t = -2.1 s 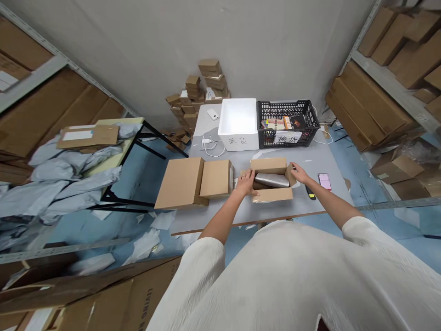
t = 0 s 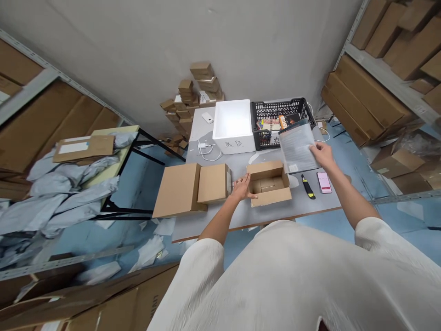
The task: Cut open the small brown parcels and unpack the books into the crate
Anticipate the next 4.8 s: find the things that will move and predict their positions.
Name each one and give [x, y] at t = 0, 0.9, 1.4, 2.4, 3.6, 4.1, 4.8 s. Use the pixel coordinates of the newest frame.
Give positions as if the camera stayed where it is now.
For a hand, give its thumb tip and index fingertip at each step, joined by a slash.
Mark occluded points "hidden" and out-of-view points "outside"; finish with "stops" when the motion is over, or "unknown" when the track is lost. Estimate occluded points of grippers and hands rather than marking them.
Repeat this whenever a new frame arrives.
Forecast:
small brown cardboard parcel: [268, 183] [265, 184] [267, 182] [261, 166] [246, 156] stops
dark-covered book: [298, 147] [297, 176] stops
translucent plastic sleeve: [298, 149] [297, 176] stops
left hand: [258, 198]/[252, 173] [254, 200]/[252, 177] [257, 198]/[256, 190] [258, 182]/[259, 182] [266, 173]/[266, 177] [289, 184]/[291, 181] [296, 194]/[292, 186]
right hand: [310, 147]/[310, 150] [303, 176]/[305, 176] [286, 186]/[282, 179] [283, 178]/[278, 167] [287, 174]/[285, 170] [306, 183]/[304, 179] [306, 181]/[307, 178]

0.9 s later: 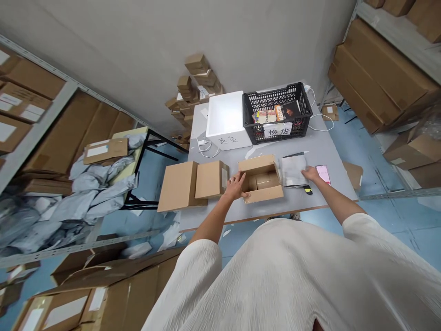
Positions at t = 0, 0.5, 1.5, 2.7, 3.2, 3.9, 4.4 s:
small brown cardboard parcel: [261, 179] [262, 178] [254, 162] [239, 152] stops
left hand: [249, 196]/[246, 173] [251, 194]/[250, 186] [249, 179]/[251, 179] [258, 170]/[259, 174] [284, 179]/[288, 176] [293, 189]/[291, 180] [286, 177]/[287, 175]
right hand: [301, 171]/[303, 171] [279, 182]/[276, 175] [275, 174]/[271, 163] [283, 169]/[282, 164] [304, 178]/[303, 173] [305, 176]/[307, 172] [290, 175]/[292, 173]

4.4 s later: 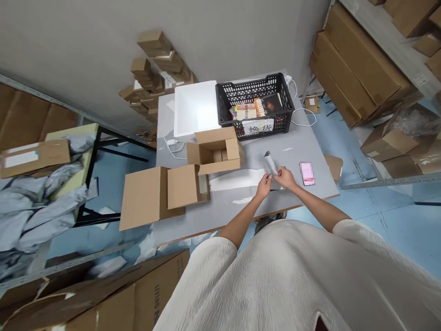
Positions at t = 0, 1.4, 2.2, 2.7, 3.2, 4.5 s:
dark-covered book: [272, 168] [255, 182] [257, 183] [261, 179] [284, 167] [283, 169]
translucent plastic sleeve: [271, 167] [252, 184] [253, 188] [251, 188] [259, 179] [261, 177]
left hand: [270, 177]/[272, 175] [247, 202]/[252, 193] [251, 207]/[251, 198] [249, 204]/[250, 201] [251, 197]/[251, 194] [263, 183]/[268, 180]
right hand: [275, 175]/[276, 173] [254, 204]/[246, 199] [267, 184]/[270, 181] [271, 177]/[272, 175] [293, 168]/[293, 167] [276, 183]/[274, 174]

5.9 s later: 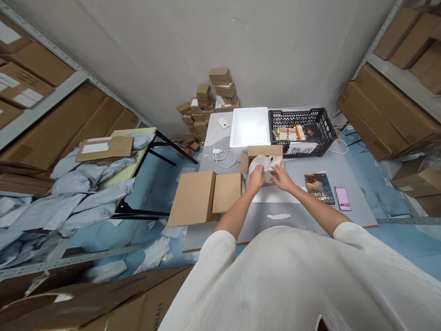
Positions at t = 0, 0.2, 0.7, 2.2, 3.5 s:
dark-covered book: [320, 188] [320, 188] [320, 188] [318, 187] [303, 192]
left hand: [261, 172]/[264, 170] [261, 172]/[264, 170] [263, 171]/[262, 170] [308, 201]/[309, 196] [299, 198]/[299, 195]
right hand: [272, 178]/[270, 167] [270, 177]/[267, 166] [271, 177]/[265, 168] [325, 195]/[323, 188] [305, 199]/[303, 198]

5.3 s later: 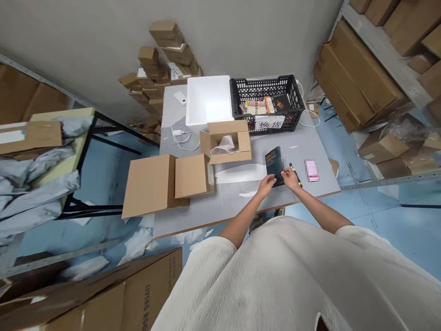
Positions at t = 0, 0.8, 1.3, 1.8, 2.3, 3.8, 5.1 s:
dark-covered book: [275, 166] [264, 175] [263, 178] [263, 178] [271, 179] [261, 118] [254, 107]
left hand: [276, 179]/[275, 175] [258, 183]/[252, 178] [258, 189]/[255, 186] [259, 192]/[258, 187] [264, 192]/[265, 186] [252, 134]/[254, 127] [241, 149]/[243, 143]

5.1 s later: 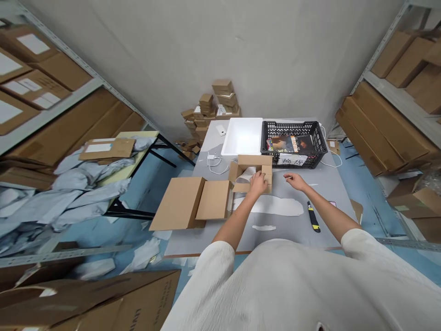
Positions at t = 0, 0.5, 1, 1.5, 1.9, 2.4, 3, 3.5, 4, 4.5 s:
small brown cardboard parcel: [252, 174] [255, 175] [258, 174] [260, 175] [266, 176] [294, 183] [367, 199] [367, 222] stops
translucent plastic sleeve: [247, 175] [249, 176] [253, 176] [254, 175] [261, 179] [306, 189] [376, 205] [385, 228] hidden hidden
left hand: [265, 181]/[267, 176] [239, 184]/[227, 175] [249, 193]/[245, 184] [246, 183]/[243, 179] [251, 187]/[249, 185] [282, 194]/[281, 190] [354, 210]/[357, 209] [364, 214]/[370, 205] [339, 211]/[346, 203] [311, 211]/[315, 203]
right hand: [285, 180]/[282, 178] [273, 188]/[274, 181] [265, 193]/[268, 181] [270, 188]/[272, 183] [277, 192]/[281, 184] [318, 201]/[320, 190] [431, 239]/[417, 227] [411, 247]/[409, 238] [379, 237]/[376, 229] [342, 222]/[339, 218]

